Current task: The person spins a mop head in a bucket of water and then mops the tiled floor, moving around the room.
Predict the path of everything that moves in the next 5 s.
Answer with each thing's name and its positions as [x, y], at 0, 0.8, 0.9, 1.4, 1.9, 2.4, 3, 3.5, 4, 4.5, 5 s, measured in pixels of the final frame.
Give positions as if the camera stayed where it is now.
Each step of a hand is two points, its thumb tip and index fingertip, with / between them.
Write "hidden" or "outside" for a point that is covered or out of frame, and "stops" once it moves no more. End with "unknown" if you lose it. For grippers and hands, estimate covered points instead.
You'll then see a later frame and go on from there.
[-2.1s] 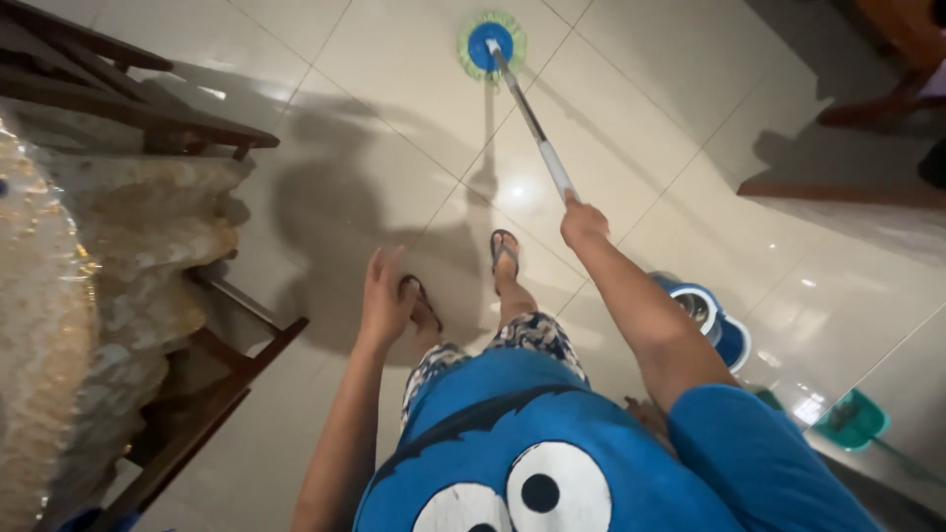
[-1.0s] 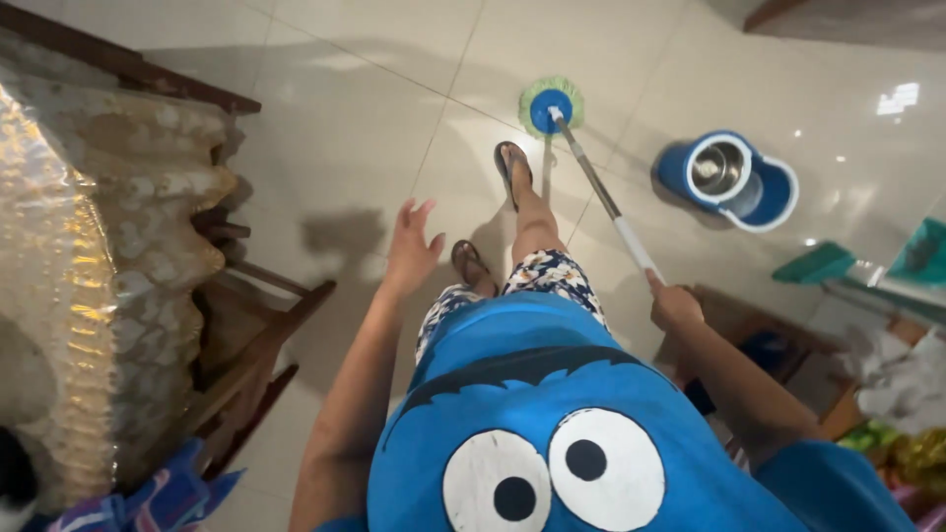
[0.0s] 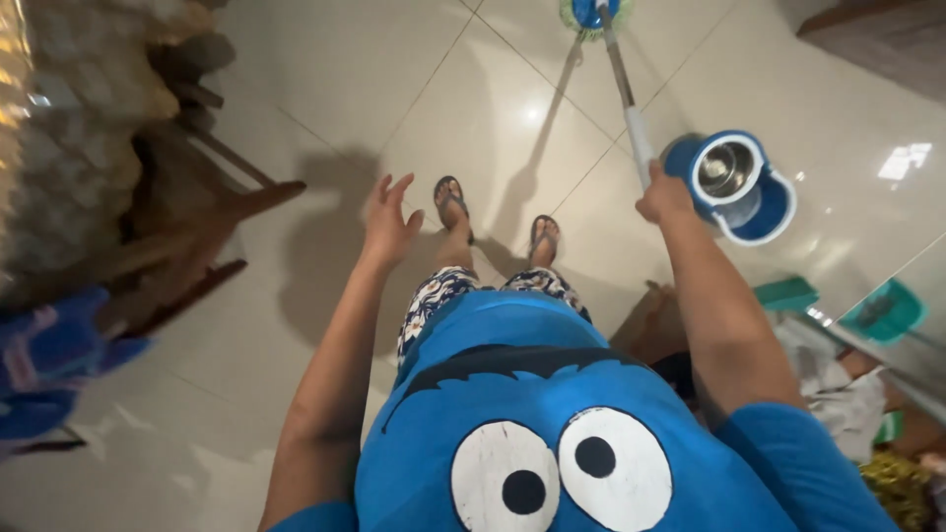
spin mop with blue and green head: [619, 74] [598, 223] [587, 218] [502, 131] [557, 285] [575, 274] [649, 184] [595, 246] [572, 178] [506, 277] [490, 247]
left hand: [420, 215]/[409, 176] [511, 283]/[502, 250] [502, 283]/[491, 250] [385, 318]/[371, 287] [407, 299]/[411, 265] [434, 309]/[445, 276] [457, 319]/[459, 284] [490, 299]/[493, 268] [449, 345]/[443, 314] [412, 360]/[404, 330] [388, 385]/[378, 357]
right hand: [647, 202]/[657, 158] [684, 322]/[673, 287] [670, 323]/[661, 286] [541, 219]/[549, 186] [591, 422]/[599, 387] [560, 388]/[569, 363] [640, 293]/[647, 261] [625, 374]/[621, 336] [621, 294]/[618, 253] [566, 383]/[560, 351] [553, 347]/[545, 314]

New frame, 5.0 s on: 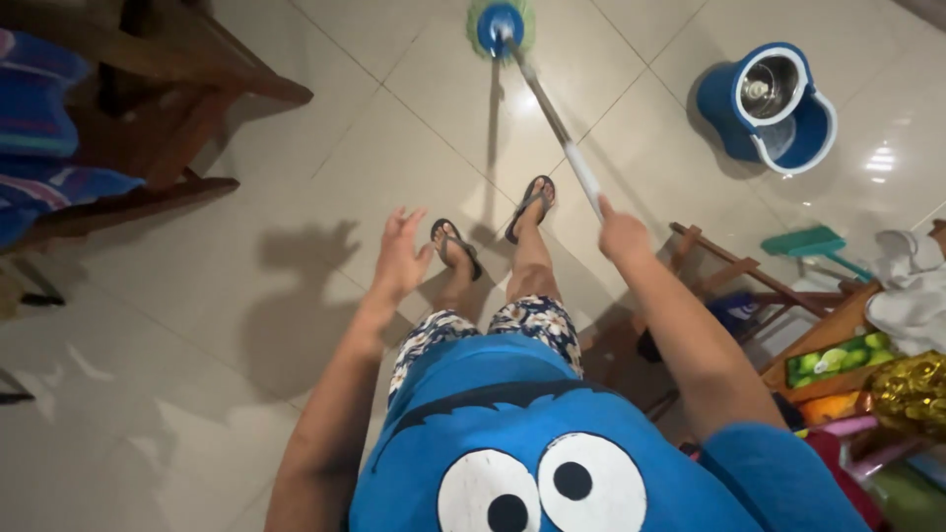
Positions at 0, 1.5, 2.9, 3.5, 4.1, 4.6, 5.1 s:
spin mop with blue and green head: [547, 109] [590, 211] [587, 195] [615, 231] [584, 150] [645, 257] [618, 171]
left hand: [430, 248]/[422, 209] [471, 226]/[475, 183] [511, 289]/[505, 251] [539, 295]/[536, 256] [491, 318]/[484, 282] [572, 294]/[575, 254] [523, 319]/[517, 282]
right hand: [612, 228]/[603, 192] [651, 343]/[660, 312] [656, 311]/[644, 283] [711, 353]/[696, 319] [658, 252]/[644, 220] [722, 390]/[705, 349] [667, 271]/[656, 243]

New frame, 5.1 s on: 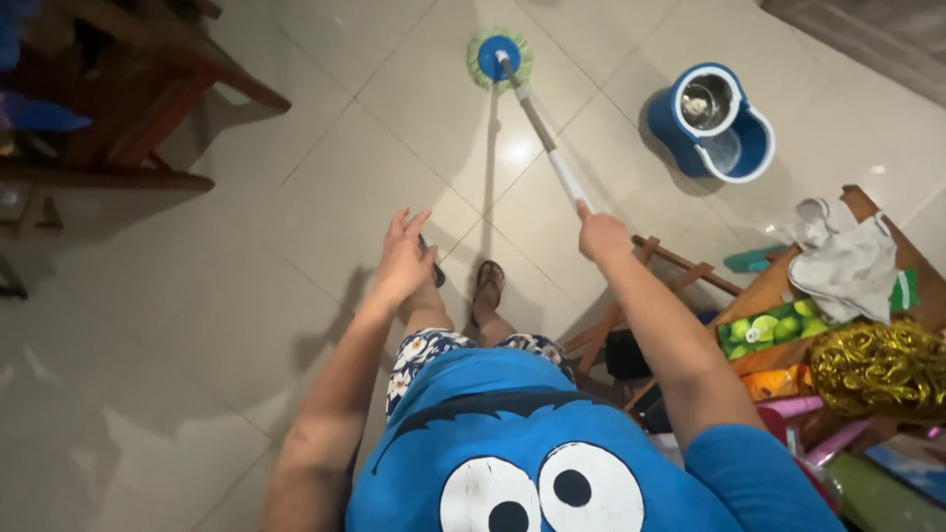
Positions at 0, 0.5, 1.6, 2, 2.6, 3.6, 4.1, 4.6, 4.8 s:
spin mop with blue and green head: [537, 124] [510, 210] [494, 211] [449, 176] [312, 64] [482, 168] [506, 77] [516, 79] [502, 119]
left hand: [433, 250]/[426, 210] [427, 244]/[415, 208] [427, 237]/[412, 200] [403, 246]/[385, 211] [249, 177]/[229, 139] [291, 109]/[290, 63] [320, 136]/[325, 94] [341, 142]/[339, 103] [365, 123]/[359, 80]
right hand: [589, 222]/[580, 198] [631, 320]/[598, 287] [621, 296]/[595, 265] [551, 258]/[541, 229] [409, 149]/[396, 127] [524, 299]/[541, 297] [516, 207]/[522, 180] [561, 214]/[564, 179] [556, 258]/[555, 217]

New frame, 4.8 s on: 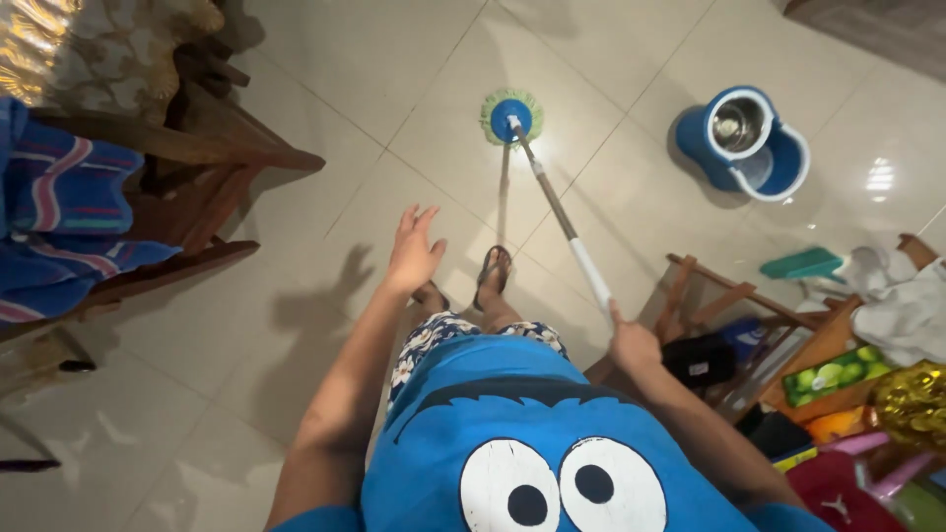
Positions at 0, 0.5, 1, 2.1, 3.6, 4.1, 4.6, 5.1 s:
spin mop with blue and green head: [554, 204] [525, 99] [586, 186] [532, 250] [638, 173] [614, 255] [536, 350] [616, 286]
left hand: [442, 244]/[434, 206] [438, 255]/[427, 218] [479, 247]/[476, 207] [345, 252]/[358, 215] [434, 262]/[446, 222] [489, 265]/[508, 227] [464, 295]/[496, 271] [448, 270]/[475, 240]
right hand: [619, 336]/[613, 295] [589, 189]/[586, 161] [653, 294]/[646, 267] [527, 345]/[535, 332] [626, 261]/[632, 242] [593, 367]/[598, 354] [468, 468]/[483, 439] [571, 371]/[585, 353]

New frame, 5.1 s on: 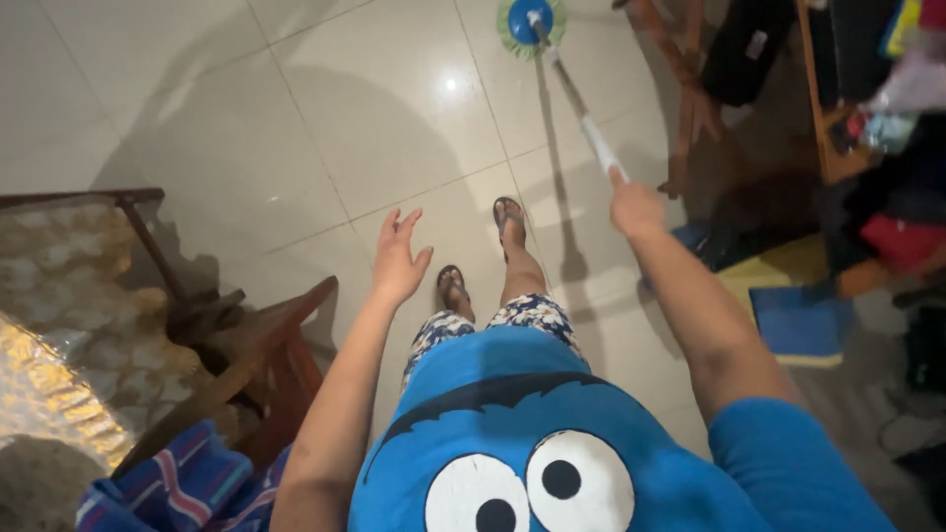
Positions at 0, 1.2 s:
spin mop with blue and green head: [571, 92] [497, 7]
left hand: [429, 252]/[417, 210] [440, 209]/[413, 174]
right hand: [622, 192]/[616, 167] [592, 92]/[580, 73]

